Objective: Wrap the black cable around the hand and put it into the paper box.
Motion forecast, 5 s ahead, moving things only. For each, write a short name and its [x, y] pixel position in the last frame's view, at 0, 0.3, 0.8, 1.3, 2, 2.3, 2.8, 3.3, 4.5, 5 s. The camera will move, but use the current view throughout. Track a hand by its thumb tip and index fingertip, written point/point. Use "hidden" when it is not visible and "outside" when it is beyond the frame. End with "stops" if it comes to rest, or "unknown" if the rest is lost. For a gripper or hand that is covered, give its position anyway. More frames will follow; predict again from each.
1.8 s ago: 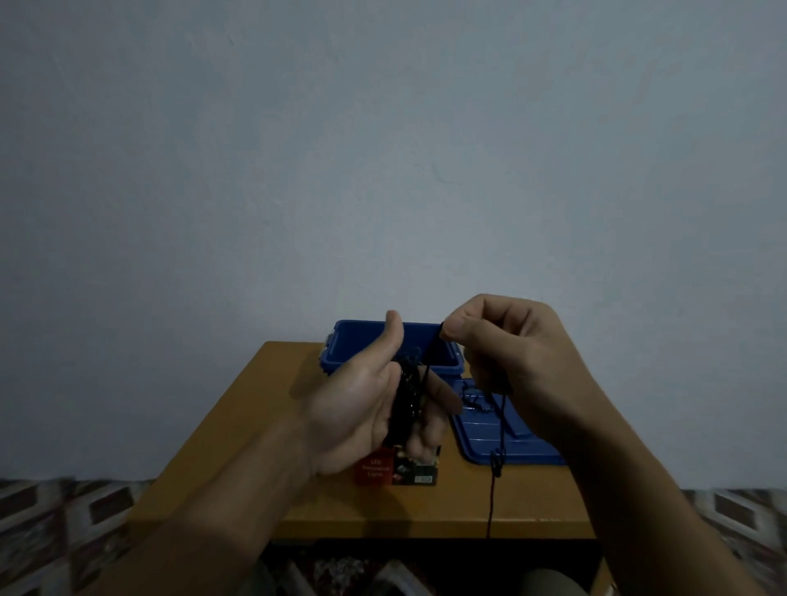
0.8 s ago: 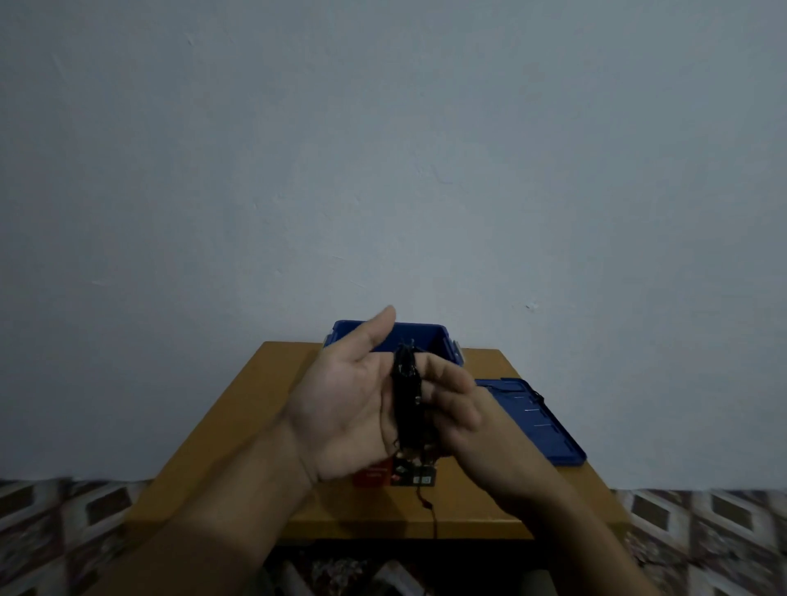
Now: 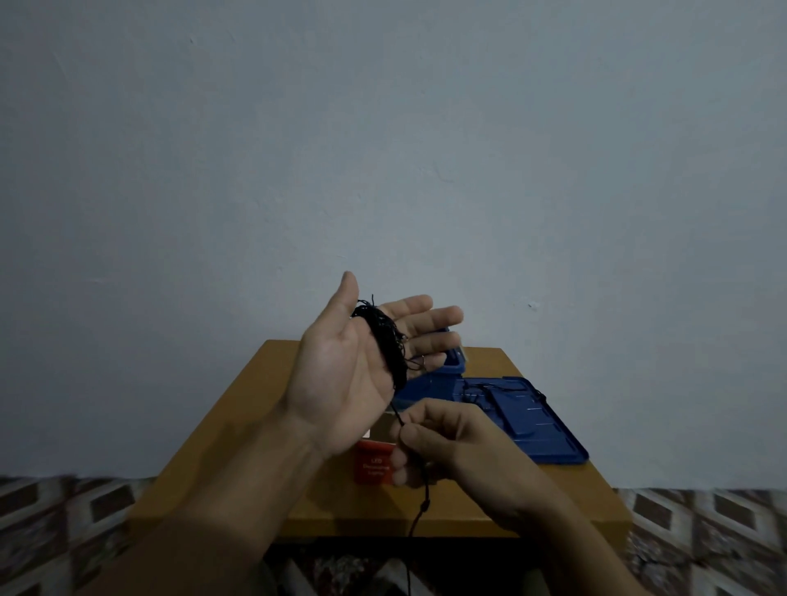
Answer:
black string-light cable: [389, 344] [376, 328] [379, 342] [401, 387] [410, 393] [422, 395] [402, 353] [388, 340] [375, 374] [394, 387]
left hand: [351, 274]/[435, 301] [336, 269]/[387, 284] [348, 281]/[392, 306] [396, 308]/[449, 409] [425, 345]/[460, 411] [431, 333]/[502, 394] [385, 286]/[460, 316] [342, 272]/[400, 294] [391, 348]/[402, 333] [415, 332]/[439, 385]
right hand: [404, 428]/[396, 444] [408, 407]/[424, 448] [445, 372]/[480, 402] [444, 339]/[449, 361] [445, 341]/[434, 364] [427, 376]/[420, 391] [403, 426]/[398, 428] [420, 421]/[418, 440] [419, 387]/[457, 422] [408, 364]/[456, 397]

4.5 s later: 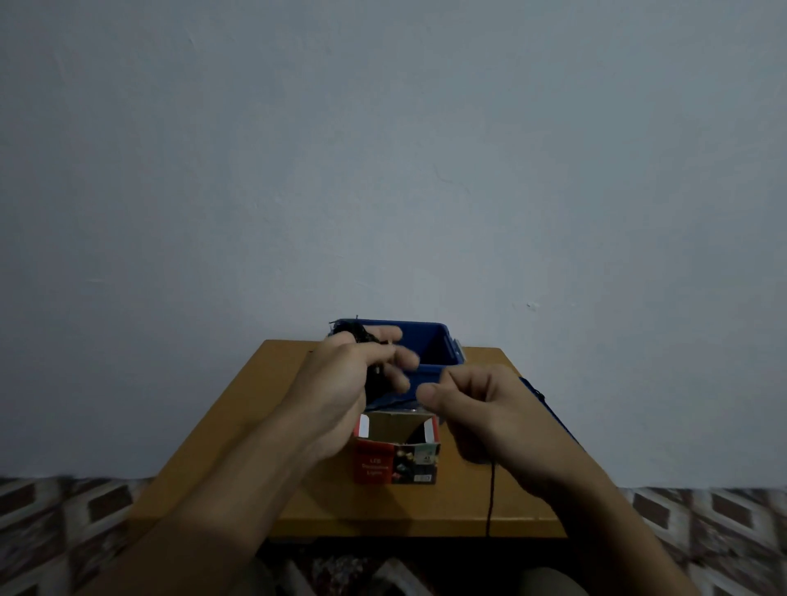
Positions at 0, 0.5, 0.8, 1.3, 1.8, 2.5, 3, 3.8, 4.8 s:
black string-light cable: [374, 374] [394, 387] [399, 385] [396, 392] [406, 388] [385, 346] [376, 343] [386, 385] [390, 394]
left hand: [390, 348]/[401, 333] [415, 332]/[438, 385] [408, 313]/[437, 415] [418, 323]/[392, 421] [414, 326]/[472, 371] [349, 281]/[410, 300] [342, 283]/[387, 293] [390, 315]/[426, 353] [415, 323]/[383, 425]
right hand: [418, 387]/[457, 422] [407, 364]/[456, 397] [438, 328]/[473, 359] [418, 343]/[425, 376] [420, 403]/[398, 416] [407, 415]/[394, 432] [410, 394]/[392, 371] [434, 374]/[427, 370] [426, 360]/[417, 370]

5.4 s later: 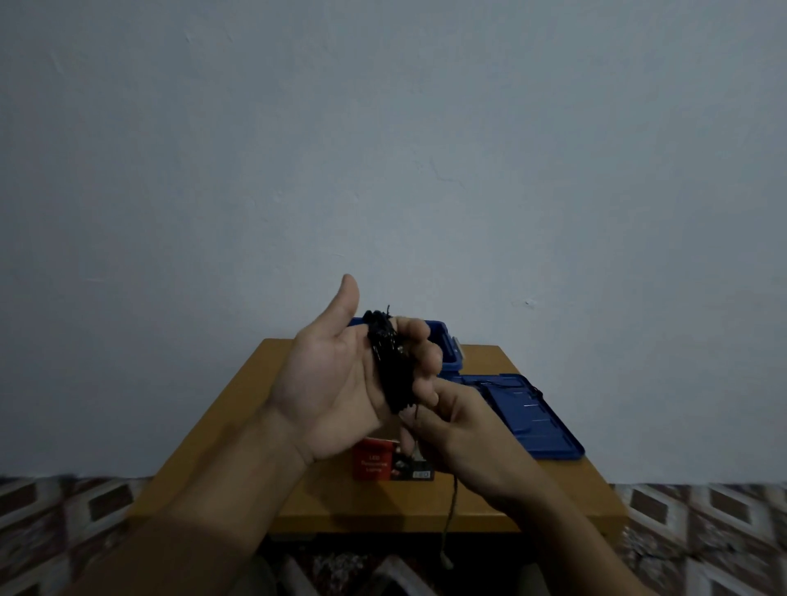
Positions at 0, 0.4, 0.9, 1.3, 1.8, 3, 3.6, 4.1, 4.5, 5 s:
black string-light cable: [392, 362] [377, 338] [370, 336] [367, 346] [389, 389] [383, 371] [376, 379] [373, 384] [376, 380] [382, 378]
left hand: [356, 276]/[435, 339] [331, 269]/[415, 293] [324, 275]/[379, 290] [337, 281]/[378, 302] [394, 317]/[436, 394] [396, 342]/[387, 398] [395, 346]/[388, 417] [393, 342]/[400, 418] [408, 345]/[402, 415] [426, 341]/[413, 392]
right hand: [404, 399]/[406, 426] [395, 413]/[397, 429] [399, 410]/[401, 424] [418, 385]/[443, 428] [436, 363]/[427, 378] [424, 356]/[407, 358] [405, 382]/[380, 359] [402, 380]/[377, 367] [408, 384]/[390, 389] [417, 382]/[400, 388]

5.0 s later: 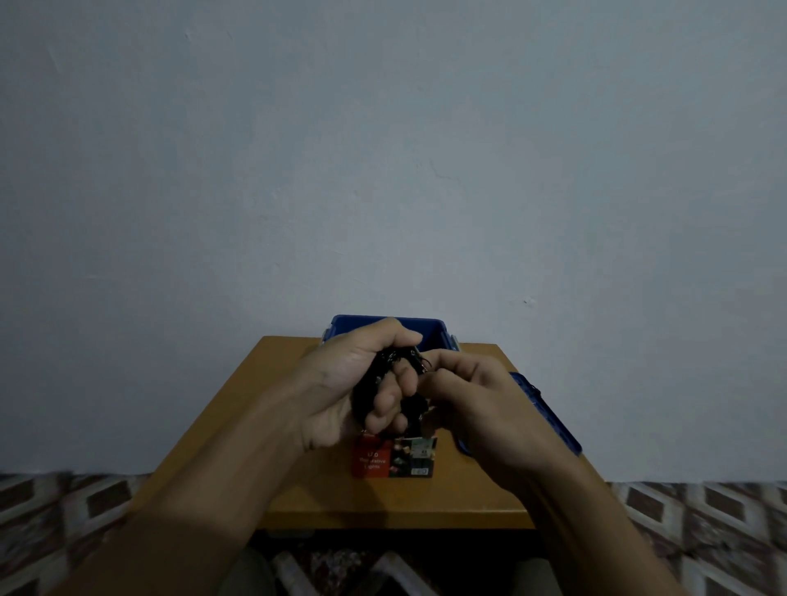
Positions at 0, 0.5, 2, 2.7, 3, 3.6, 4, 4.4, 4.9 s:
black string-light cable: [381, 375] [412, 373] [412, 377] [403, 371] [397, 382] [393, 419] [381, 426] [382, 427] [389, 432]
left hand: [425, 338]/[412, 388] [401, 359]/[416, 374] [401, 367]/[408, 389] [395, 364]/[393, 368] [391, 377]/[390, 384] [384, 410]/[375, 398] [370, 412]/[370, 416] [366, 415]/[369, 410] [371, 386]/[370, 385]
right hand: [416, 378]/[399, 385] [432, 377]/[412, 373] [434, 371]/[417, 370] [426, 369]/[413, 363] [418, 378]/[407, 371] [408, 414]/[397, 407] [389, 420]/[392, 421] [395, 424]/[402, 441] [410, 400]/[401, 405]

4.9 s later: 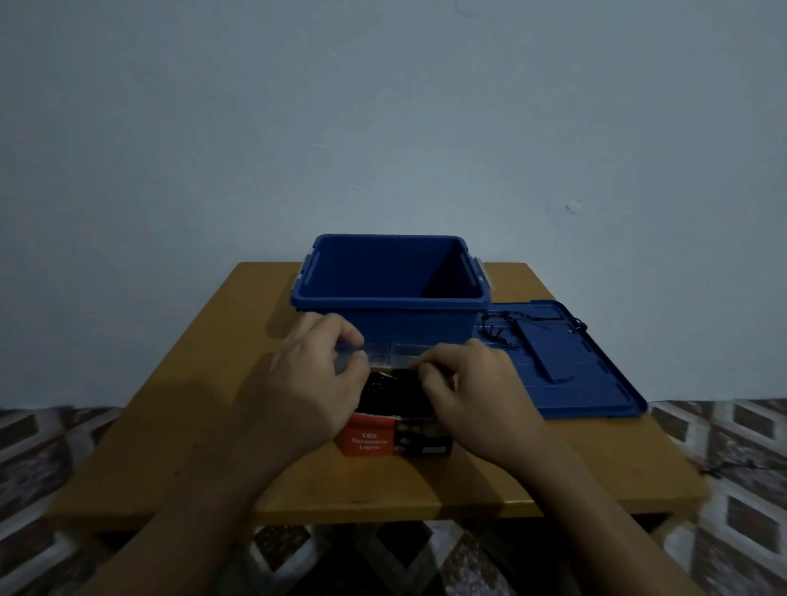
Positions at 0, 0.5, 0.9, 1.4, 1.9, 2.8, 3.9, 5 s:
black string-light cable: [510, 323] [510, 323] [510, 323] [527, 319] [602, 285] outside hidden outside
left hand: [363, 345]/[362, 344] [513, 259]/[519, 272] [512, 297]/[509, 301] [495, 313]/[500, 319] [570, 289]/[563, 294] [738, 471]/[739, 483] outside outside
right hand: [422, 362]/[409, 368] [575, 316]/[559, 318] [563, 312]/[550, 304] [567, 314]/[561, 319] [654, 303]/[635, 306] outside outside outside

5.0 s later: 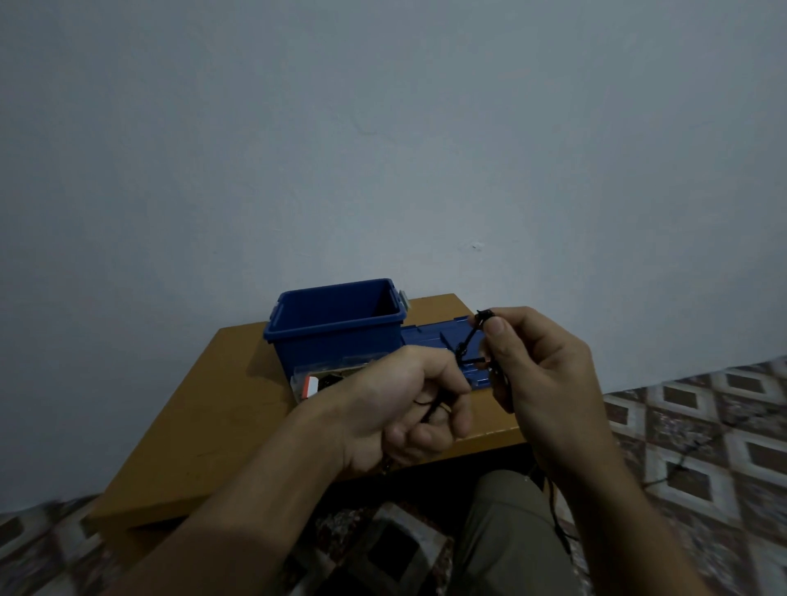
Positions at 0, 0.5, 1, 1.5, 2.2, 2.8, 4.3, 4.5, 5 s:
black string-light cable: [461, 354] [430, 347] [407, 342] [402, 359] [440, 369] [438, 367] [405, 324] [404, 326] [409, 353]
left hand: [471, 394]/[462, 432] [452, 331]/[478, 285] [409, 317]/[424, 270] [402, 329]/[429, 299] [453, 308]/[459, 405] [436, 377]/[432, 385] [385, 265]/[433, 259] [392, 270]/[433, 259] [411, 292]/[445, 302]
right hand: [494, 321]/[472, 328] [434, 364]/[437, 409] [427, 386]/[421, 412] [456, 352]/[493, 398] [464, 348]/[458, 361] [459, 350]/[450, 377] [428, 397]/[433, 425] [431, 387]/[451, 428] [465, 382]/[476, 390]

